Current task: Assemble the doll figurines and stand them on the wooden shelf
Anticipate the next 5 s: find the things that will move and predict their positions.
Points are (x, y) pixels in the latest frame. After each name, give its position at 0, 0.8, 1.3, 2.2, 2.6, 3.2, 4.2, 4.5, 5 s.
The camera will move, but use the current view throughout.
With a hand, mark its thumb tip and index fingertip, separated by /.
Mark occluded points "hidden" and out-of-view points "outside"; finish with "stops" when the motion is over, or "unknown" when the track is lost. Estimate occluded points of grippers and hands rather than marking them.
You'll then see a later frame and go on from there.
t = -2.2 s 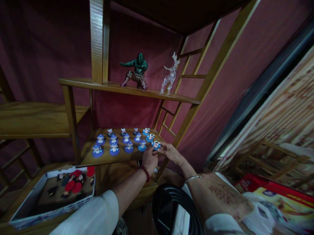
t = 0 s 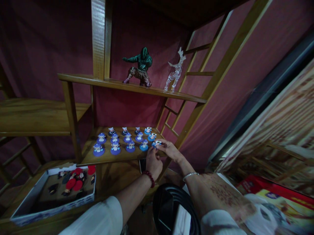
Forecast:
left hand: (158, 159)/(161, 147) (158, 159)/(160, 147) (159, 159)/(160, 147) (158, 158)/(161, 149) (158, 159)/(161, 149) (158, 161)/(161, 151) (154, 171)/(162, 162) (158, 175)/(159, 155) (161, 171)/(158, 151)

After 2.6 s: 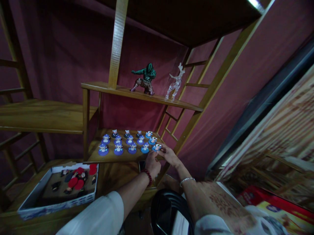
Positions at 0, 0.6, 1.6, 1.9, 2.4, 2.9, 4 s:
left hand: (157, 161)/(161, 152) (158, 163)/(161, 153) (154, 172)/(161, 164) (158, 176)/(159, 157) (160, 172)/(158, 154) unknown
right hand: (157, 151)/(155, 144) (158, 153)/(157, 146) (156, 152)/(159, 144) (156, 152)/(158, 144) (157, 152)/(159, 143) (158, 153)/(158, 145) (165, 159)/(166, 153)

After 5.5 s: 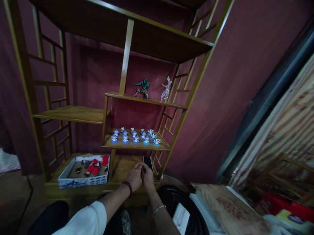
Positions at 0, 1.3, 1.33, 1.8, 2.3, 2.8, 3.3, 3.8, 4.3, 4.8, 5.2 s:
left hand: (140, 174)/(144, 164) (158, 154)/(155, 143) (158, 154)/(155, 143) (158, 154)/(155, 143) (157, 154)/(154, 142) (158, 153)/(155, 142) (157, 156)/(154, 144) (154, 159)/(154, 148) (147, 158)/(151, 157) (128, 162)/(132, 160) (114, 166)/(118, 165)
right hand: (140, 167)/(137, 164) (172, 141)/(168, 139) (172, 141)/(168, 139) (171, 137)/(165, 136) (171, 134)/(163, 133) (168, 133)/(161, 133) (173, 139)/(167, 137) (167, 147)/(164, 146) (151, 154)/(151, 152) (130, 159)/(129, 157) (116, 164)/(114, 162)

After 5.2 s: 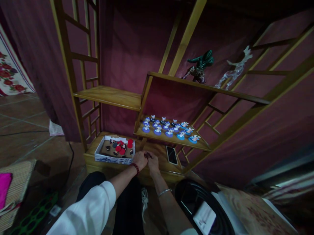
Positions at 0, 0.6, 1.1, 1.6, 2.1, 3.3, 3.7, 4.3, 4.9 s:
left hand: (144, 156)/(147, 155) (124, 155)/(127, 154) (116, 154)/(114, 159) (111, 154)/(111, 155) (113, 154)/(113, 153) (112, 151)/(113, 149) (113, 149)/(115, 148) (112, 149)/(114, 148) (113, 153)/(116, 151)
right hand: (146, 154)/(144, 152) (127, 153)/(124, 151) (122, 152)/(120, 153) (124, 154)/(122, 155) (121, 156)/(121, 154) (116, 153)/(115, 151) (116, 151)/(115, 149) (117, 152)/(115, 149) (116, 155)/(115, 152)

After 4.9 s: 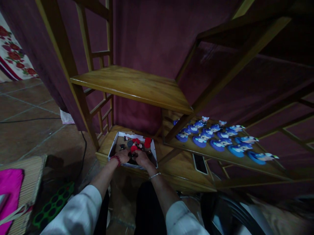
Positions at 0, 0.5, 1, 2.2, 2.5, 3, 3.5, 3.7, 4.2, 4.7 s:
small black doll figurine: (127, 138) (127, 138) (127, 138) (130, 144) (130, 145) (132, 146) (135, 147) (136, 148) (138, 151) (141, 158)
dark gray round figurine base: (130, 144) (130, 144) (130, 144) (126, 142) (126, 142) (125, 143) (129, 143) (129, 145) (130, 148) (129, 155)
right hand: (133, 160)/(131, 155) (144, 153)/(140, 150) (141, 148)/(138, 142) (132, 148)/(132, 144) (131, 147)/(130, 145) (131, 148)/(130, 144) (134, 149)/(132, 144) (135, 150)/(134, 144) (137, 152)/(135, 147) (139, 161)/(134, 153)

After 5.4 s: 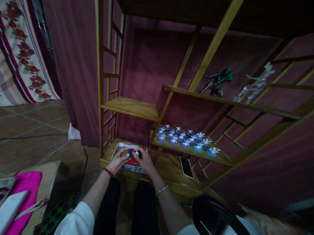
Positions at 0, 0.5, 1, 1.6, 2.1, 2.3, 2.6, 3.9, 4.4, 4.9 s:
small black doll figurine: (138, 154) (137, 154) (136, 153) (134, 152) (133, 153) (132, 153) (131, 154) (128, 153) (124, 151) (121, 150)
dark gray round figurine base: (130, 153) (129, 153) (129, 151) (129, 152) (128, 153) (127, 154) (127, 155) (126, 158) (123, 158) (121, 156)
left hand: (130, 155)/(130, 149) (130, 156)/(131, 149) (130, 155)/(131, 148) (129, 156)/(130, 149) (128, 156)/(129, 150) (128, 157)/(129, 151) (128, 157)/(129, 151) (126, 157)/(127, 153) (123, 154)/(124, 154) (121, 152)/(122, 151)
right hand: (137, 155)/(134, 151) (135, 154)/(133, 151) (135, 154)/(132, 150) (134, 154)/(131, 151) (132, 155)/(129, 152) (131, 155)/(128, 153) (131, 155)/(127, 153) (129, 157)/(125, 148) unknown

